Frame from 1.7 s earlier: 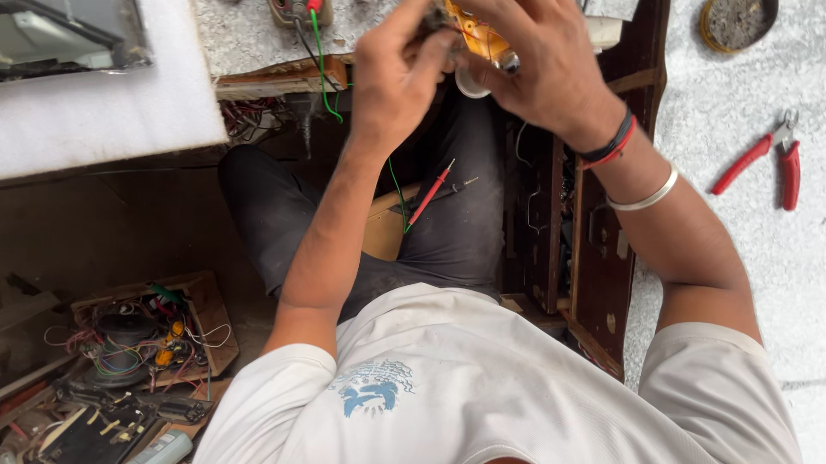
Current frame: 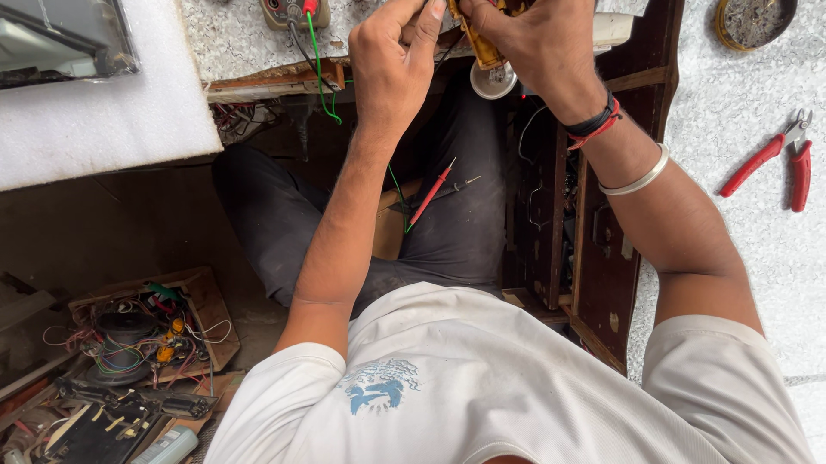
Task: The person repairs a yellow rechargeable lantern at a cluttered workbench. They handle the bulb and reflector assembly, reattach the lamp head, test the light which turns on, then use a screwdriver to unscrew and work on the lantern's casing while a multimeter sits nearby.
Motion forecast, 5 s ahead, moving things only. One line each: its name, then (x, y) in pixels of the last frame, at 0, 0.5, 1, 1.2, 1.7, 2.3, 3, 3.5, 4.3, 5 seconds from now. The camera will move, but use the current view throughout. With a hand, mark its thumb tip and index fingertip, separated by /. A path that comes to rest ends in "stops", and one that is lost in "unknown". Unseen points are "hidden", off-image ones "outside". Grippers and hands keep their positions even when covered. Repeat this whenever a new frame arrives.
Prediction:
yellow lantern body: (488, 26) (485, 24) (491, 16) (489, 18) (489, 14) (490, 14) (485, 2) (485, 2) outside (462, 11)
silver cone reflector: (492, 80) (492, 80) (492, 80) (492, 80) (492, 80) (492, 80) (492, 80) (492, 80) (492, 80) (469, 107)
left hand: (439, 3)/(439, 7) (439, 1)/(439, 10) (452, 19)/(442, 13) (453, 21)/(444, 14) (444, 22)/outside (445, 10)/outside (454, 29)/(442, 4) (435, 15)/outside (437, 54)/(419, 14) (449, 103)/(436, 54)
right hand: (469, 4)/(484, 2) outside (497, 25)/outside (483, 16)/outside (474, 28)/outside (484, 21)/(477, 3) (478, 20)/(474, 4) (475, 19)/(472, 3) (478, 12)/outside (508, 134)/(512, 90)

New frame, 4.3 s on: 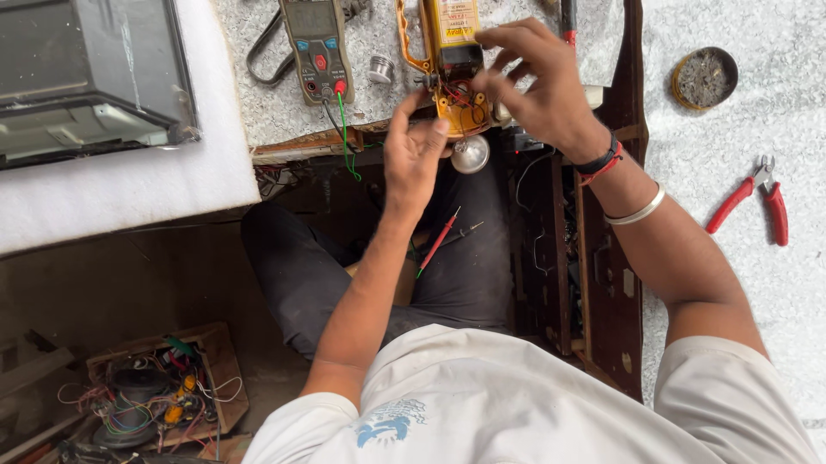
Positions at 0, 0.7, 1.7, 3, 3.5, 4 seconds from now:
yellow lantern body: (454, 58) (460, 87) (456, 84) (456, 75) (441, 64) (422, 60)
silver cone reflector: (470, 153) (466, 155) (465, 109) (459, 102) (470, 113) (466, 118)
left hand: (441, 121)/(425, 90) (453, 159)/(440, 121) (451, 104)/(475, 106) (464, 106)/(485, 103) (450, 104)/(467, 100) (433, 103)/(463, 110)
right hand: (474, 87)/(478, 38) (507, 184)/(506, 147) (484, 125)/(499, 115) (492, 120)/(490, 112) unknown

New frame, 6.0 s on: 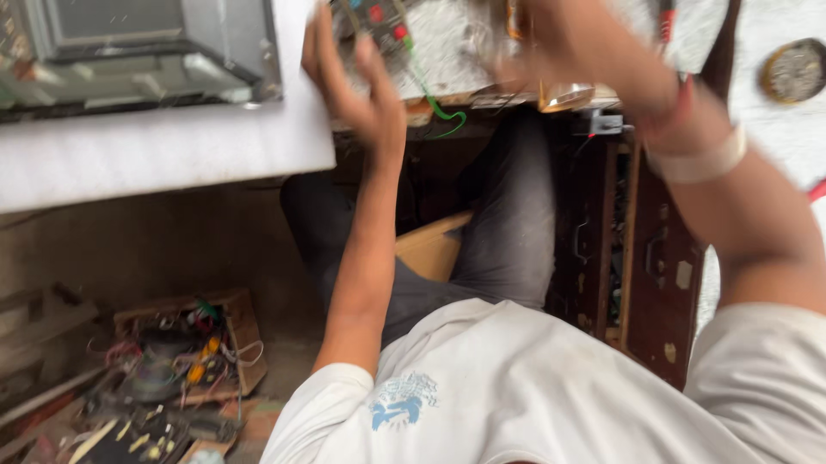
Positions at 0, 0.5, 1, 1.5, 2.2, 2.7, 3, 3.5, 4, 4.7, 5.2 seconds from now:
silver cone reflector: (565, 90) (565, 90) (565, 90) (565, 90) (565, 90) (565, 90) (567, 80) (564, 77) (575, 74) (583, 77) (573, 76)
clear round lens: hidden hidden hidden hidden (505, 208) (548, 91) (543, 95) (542, 94) (551, 91) (558, 89) (550, 91)
grey multimeter: (372, 19) (379, 45) stops
left hand: (365, 48)/(329, 14) (548, 213)/(521, 119) (474, 156)/(509, 84) (536, 242)/(519, 127) (437, 146)/(508, 116) (528, 102)/(520, 84) (523, 100)/(516, 94) (538, 104)/(526, 71) (549, 95)/(540, 73) (549, 91)/(550, 61) (537, 94)/(538, 74)

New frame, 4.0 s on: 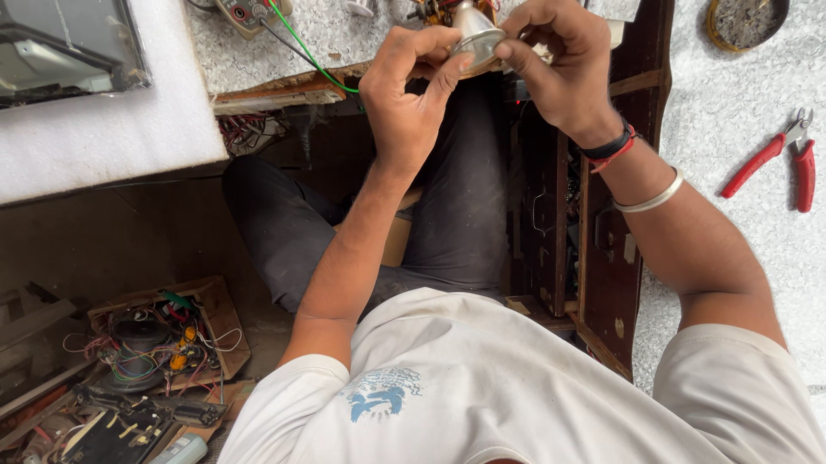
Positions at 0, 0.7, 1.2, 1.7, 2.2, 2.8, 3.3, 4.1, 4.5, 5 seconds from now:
yellow lantern body: (452, 10) (452, 10) (452, 10) (452, 10) (465, 20) (466, 19) (469, 18) (462, 9) (454, 16) (460, 24)
silver cone reflector: (475, 34) (481, 37) (474, 36) (470, 44) (473, 45) (474, 45) (476, 44) (472, 47) (459, 48) (463, 60)
clear round lens: (478, 53) (483, 50) (477, 53) (473, 64) (478, 62) (483, 66) (484, 66) (476, 71) (471, 74) (479, 87)
left hand: (473, 57)/(457, 33) (471, 53)/(466, 18) (461, 57)/(457, 35) (450, 73)/(439, 38) (433, 46)/(477, 48) (447, 51)/(480, 49) (451, 46)/(489, 45) (466, 43)/(492, 39) (465, 50)/(489, 43) (482, 60)/(495, 59)
right hand: (495, 48)/(508, 33) (477, 81)/(492, 7) (497, 46)/(499, 34) (500, 58)/(503, 52) (502, 59)/(506, 50) (494, 68)/(501, 55) (495, 63)/(505, 59) (501, 64)/(497, 55) (524, 38)/(498, 28) (518, 21)/(511, 7)

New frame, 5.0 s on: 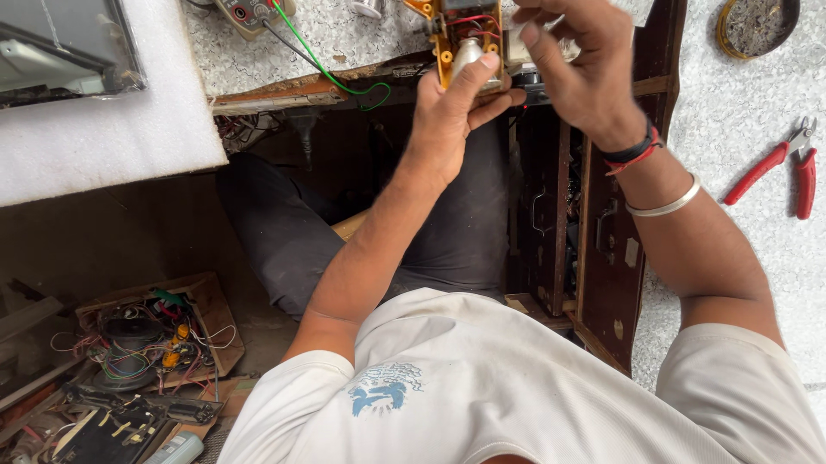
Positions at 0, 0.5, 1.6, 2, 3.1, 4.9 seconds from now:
left hand: (488, 63)/(499, 59) (419, 55)/(433, 49) (429, 24)/(433, 8) (433, 23)/(433, 10) (421, 32)/(425, 10) outside
right hand: (525, 23)/(519, 8) (493, 39)/(469, 15) (497, 44)/(462, 20) (494, 44)/(465, 32) (488, 40)/(459, 29) outside

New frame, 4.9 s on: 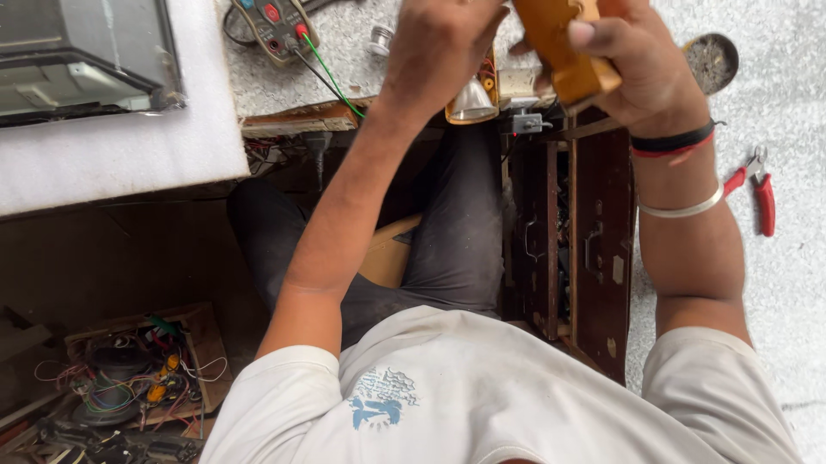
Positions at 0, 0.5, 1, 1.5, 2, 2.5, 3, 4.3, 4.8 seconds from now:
yellow lantern body: (475, 64) (470, 66) (465, 67) (461, 68) (468, 85) (472, 93) (468, 94) (473, 78) (466, 77)
yellow lantern casing half: (565, 45) (576, 44) (556, 50) (478, 36) (465, 58) (468, 67) (470, 76) (480, 72) (473, 70)
right hand: (582, 23)/outside (589, 3)/outside (537, 15)/(530, 17) (466, 43)/(495, 3) (455, 49)/(475, 31) unknown

